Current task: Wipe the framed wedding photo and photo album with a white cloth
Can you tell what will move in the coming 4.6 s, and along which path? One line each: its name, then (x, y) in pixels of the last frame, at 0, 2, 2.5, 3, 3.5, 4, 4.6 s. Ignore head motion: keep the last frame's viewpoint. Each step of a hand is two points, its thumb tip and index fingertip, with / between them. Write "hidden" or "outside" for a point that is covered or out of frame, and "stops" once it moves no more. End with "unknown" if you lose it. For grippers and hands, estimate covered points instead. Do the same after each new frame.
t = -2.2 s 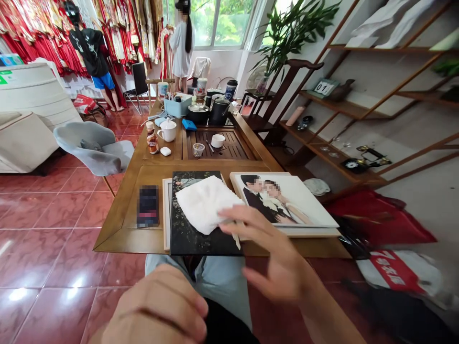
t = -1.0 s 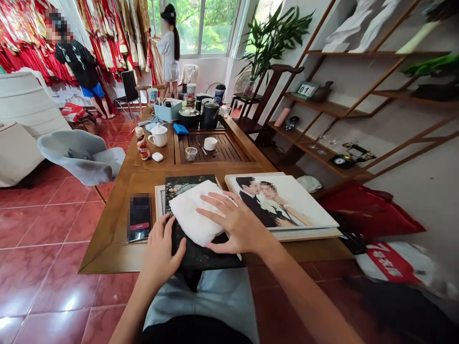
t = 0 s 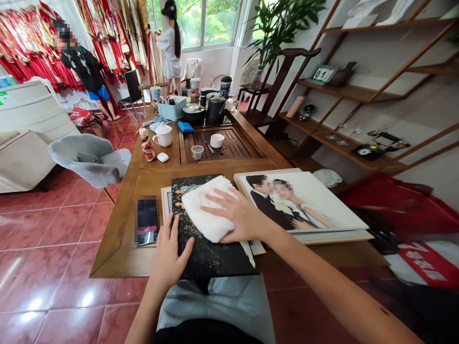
folded white cloth: (211, 207) (216, 204) (216, 204) (216, 204) (213, 195) (219, 228) (218, 230)

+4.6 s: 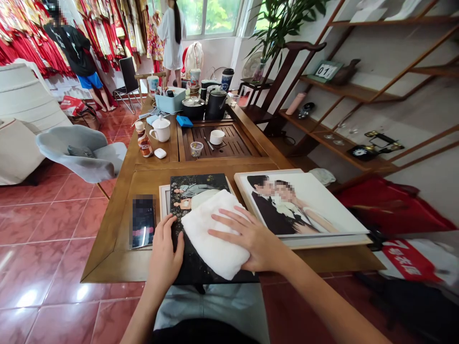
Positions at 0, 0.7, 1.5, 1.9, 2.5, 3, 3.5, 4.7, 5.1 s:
folded white cloth: (217, 232) (211, 204) (208, 198) (209, 214) (210, 210) (211, 221) (213, 215) (218, 223) (216, 216)
left hand: (179, 233)/(178, 220) (181, 233)/(177, 215) (176, 232)/(176, 235) (177, 233)/(178, 236) (177, 233)/(179, 234) (180, 234)/(185, 224) (186, 230)/(188, 218) (188, 230)/(187, 213) (188, 229)/(187, 212)
right hand: (230, 256)/(208, 232) (220, 226)/(203, 208) (215, 219)/(201, 200) (219, 236)/(200, 218) (218, 232)/(200, 213) (224, 242)/(204, 222) (223, 237)/(205, 217) (228, 246)/(211, 225) (223, 240)/(209, 219)

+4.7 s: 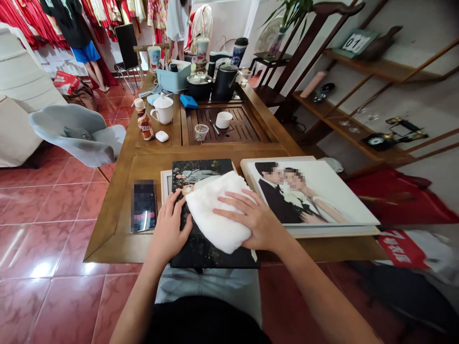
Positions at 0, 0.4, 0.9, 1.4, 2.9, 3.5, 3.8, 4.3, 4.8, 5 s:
folded white cloth: (220, 209) (218, 202) (219, 197) (224, 216) (224, 207) (222, 194) (225, 209) (224, 194) (224, 208) (223, 193)
right hand: (230, 232)/(213, 211) (225, 226)/(212, 205) (226, 219)/(213, 200) (232, 240)/(217, 216) (229, 232)/(216, 208) (226, 218)/(214, 196) (231, 230)/(217, 208) (225, 218)/(216, 195) (229, 229)/(217, 207) (224, 218)/(215, 195)

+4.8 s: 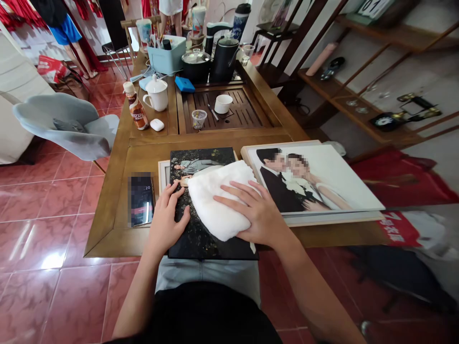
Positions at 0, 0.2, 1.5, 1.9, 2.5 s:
folded white cloth: (223, 199) (222, 184) (224, 182) (222, 183) (219, 183)
right hand: (228, 220)/(215, 198) (223, 209)/(213, 186) (221, 207)/(215, 182) (221, 209)/(213, 184) (223, 209)/(211, 186)

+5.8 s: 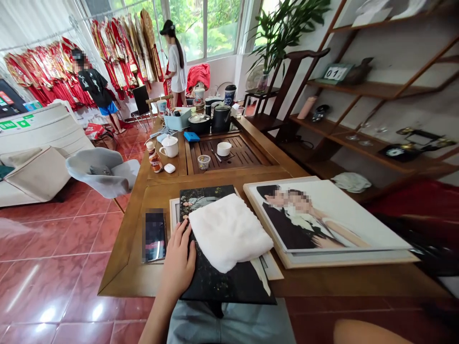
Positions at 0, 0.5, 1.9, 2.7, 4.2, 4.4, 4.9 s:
folded white cloth: (228, 230) (228, 230) (224, 219) (225, 229) (222, 222) (219, 214) (215, 213)

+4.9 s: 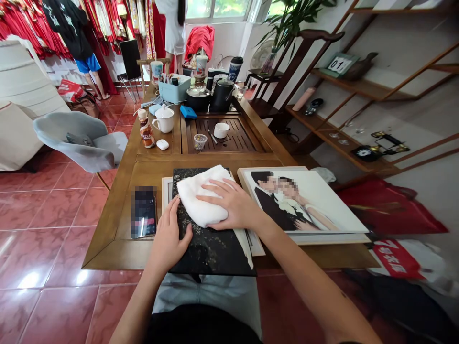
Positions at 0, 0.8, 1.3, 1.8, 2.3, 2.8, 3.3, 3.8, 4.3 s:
folded white cloth: (207, 194) (215, 181) (218, 217) (219, 228) (220, 198) (221, 224) (217, 203) (242, 240) (283, 188)
left hand: (188, 224)/(181, 198) (189, 224)/(183, 201) (182, 219)/(184, 203) (181, 220)/(184, 204) (184, 221)/(185, 203) (184, 221)/(185, 203) (183, 221)/(184, 202) (196, 233)/(201, 220) (229, 263)/(241, 244)
right hand: (207, 224)/(196, 198) (210, 205)/(202, 183) (220, 251)/(203, 223) (223, 266)/(203, 234) (214, 223)/(204, 200) (223, 259)/(205, 230) (211, 233)/(200, 207) (258, 261)/(243, 244) (286, 205)/(267, 187)

